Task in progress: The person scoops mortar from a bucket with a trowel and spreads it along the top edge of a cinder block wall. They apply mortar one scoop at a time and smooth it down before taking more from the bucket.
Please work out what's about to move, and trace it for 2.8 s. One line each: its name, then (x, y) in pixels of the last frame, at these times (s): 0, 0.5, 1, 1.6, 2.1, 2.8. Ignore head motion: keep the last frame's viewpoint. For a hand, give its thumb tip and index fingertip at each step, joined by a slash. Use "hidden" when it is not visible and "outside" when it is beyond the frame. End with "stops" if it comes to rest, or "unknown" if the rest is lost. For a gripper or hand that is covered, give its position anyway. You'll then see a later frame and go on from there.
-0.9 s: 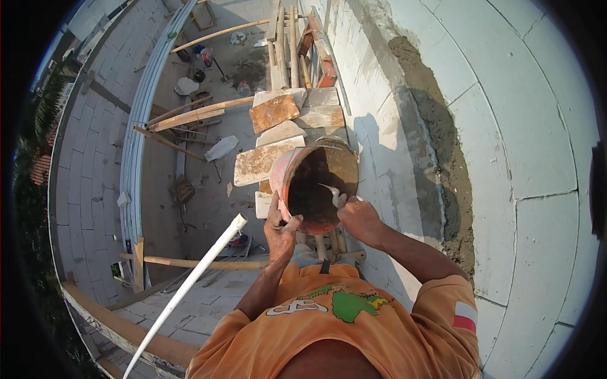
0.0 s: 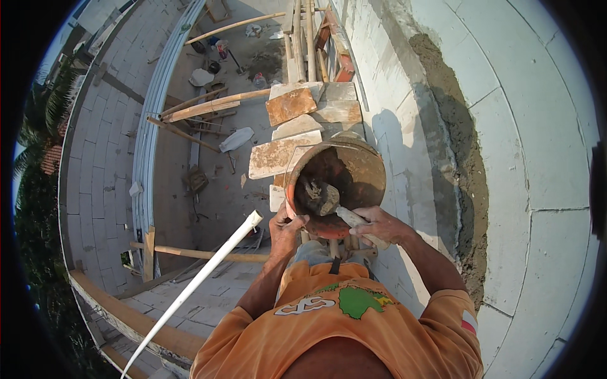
orange mortar bucket: (335, 188) (327, 179) (306, 195) (296, 203) (297, 206) (291, 208)
metal trowel with pale handle: (341, 211) (396, 173) (465, 59) (457, 77) (430, 54) (448, 60)
left hand: (305, 217)/(304, 207) (299, 207)/(299, 204) (285, 223)/(283, 221) (277, 232)/(269, 226) (277, 233)/(272, 230) (272, 234)/(266, 230)
right hand: (353, 233)/(351, 228) (409, 196)/(399, 184) (454, 79)/(459, 76) (464, 76)/(456, 78) (434, 49)/(427, 50) (453, 56)/(449, 61)

